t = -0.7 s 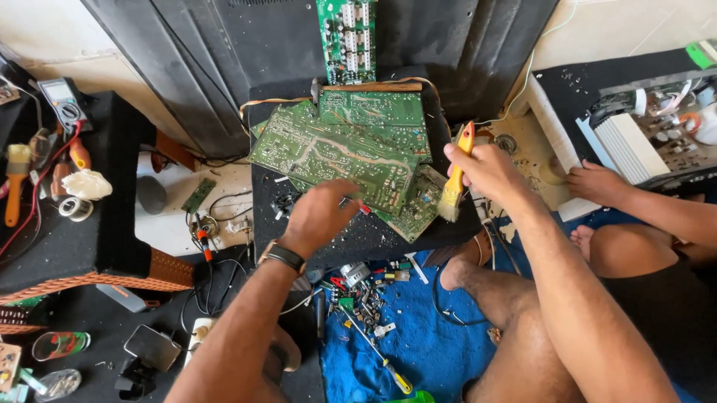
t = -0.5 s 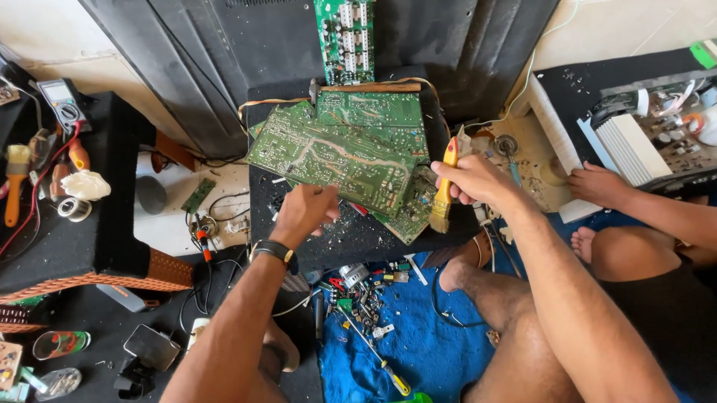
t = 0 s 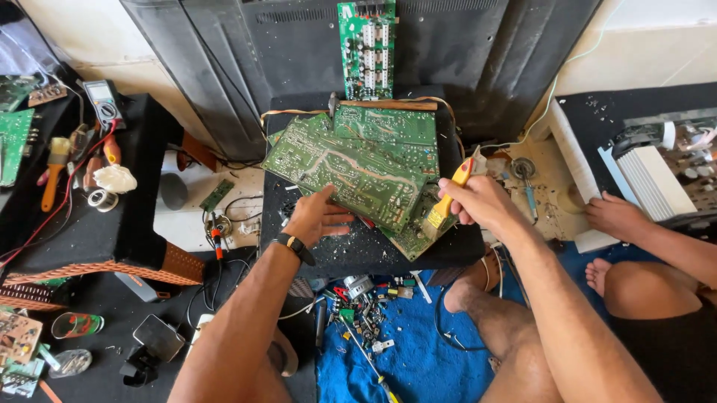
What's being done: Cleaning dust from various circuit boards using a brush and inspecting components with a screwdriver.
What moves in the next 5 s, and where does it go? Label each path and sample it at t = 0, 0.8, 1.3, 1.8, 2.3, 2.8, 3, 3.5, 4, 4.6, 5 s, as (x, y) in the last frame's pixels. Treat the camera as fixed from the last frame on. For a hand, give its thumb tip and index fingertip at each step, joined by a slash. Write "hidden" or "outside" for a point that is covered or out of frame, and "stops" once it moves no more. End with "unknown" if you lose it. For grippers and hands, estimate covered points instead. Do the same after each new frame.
yellow-handled paintbrush: (449, 197) (445, 206) (422, 231) (426, 235) stops
long green circuit board with a wide solder trace: (343, 175) (331, 180) (331, 163) (344, 172) (362, 178) (365, 180) (350, 179) (333, 185) (327, 183) (333, 179) (333, 179)
flat metal cutter blade: hidden hidden hidden (441, 210) (456, 208) (465, 193) (469, 187) (424, 200) (422, 193) stops
left hand: (330, 184)/(334, 201) (305, 171)/(316, 186) (295, 170)/(309, 183) (321, 183)/(331, 195) (352, 197)/(364, 220) (351, 197)/(361, 207) (345, 201)/(356, 213) (346, 206)/(356, 220) (379, 224)/(364, 202) (388, 233)/(374, 180) (388, 233)/(376, 181)
right hand: (439, 182)/(449, 208) (442, 187)/(443, 207) (437, 230)/(438, 226) (446, 215)/(455, 214) (463, 215)/(474, 220) unknown

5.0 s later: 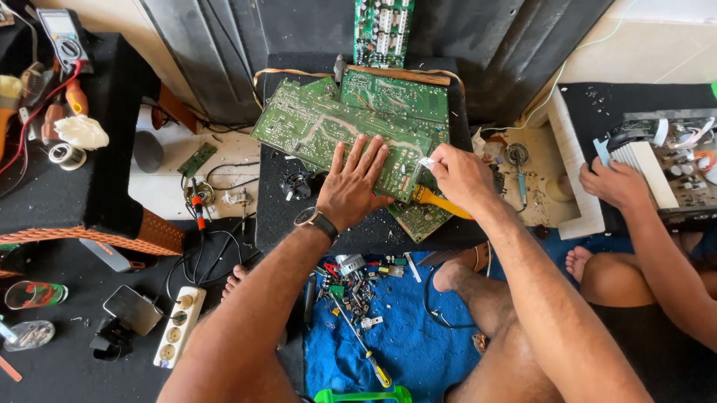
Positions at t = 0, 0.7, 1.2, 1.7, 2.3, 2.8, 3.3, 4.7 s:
flat metal cutter blade: (427, 163) (421, 172) (424, 170) (420, 172) (436, 159) (440, 154) (444, 152) (432, 161)
left hand: (394, 200)/(385, 145) (392, 197)/(385, 146) (389, 197)/(386, 146) (383, 200)/(384, 145) (387, 199)/(384, 144) (386, 202)/(385, 146) (381, 194)/(385, 150) (359, 187)/(393, 155)
right hand: (435, 167)/(432, 165) (431, 173)/(428, 171) (433, 174)/(429, 172) (429, 174)/(424, 168) (441, 159)/(435, 151) (425, 164)/(425, 164) (427, 164)/(429, 175) (420, 175)/(422, 174)

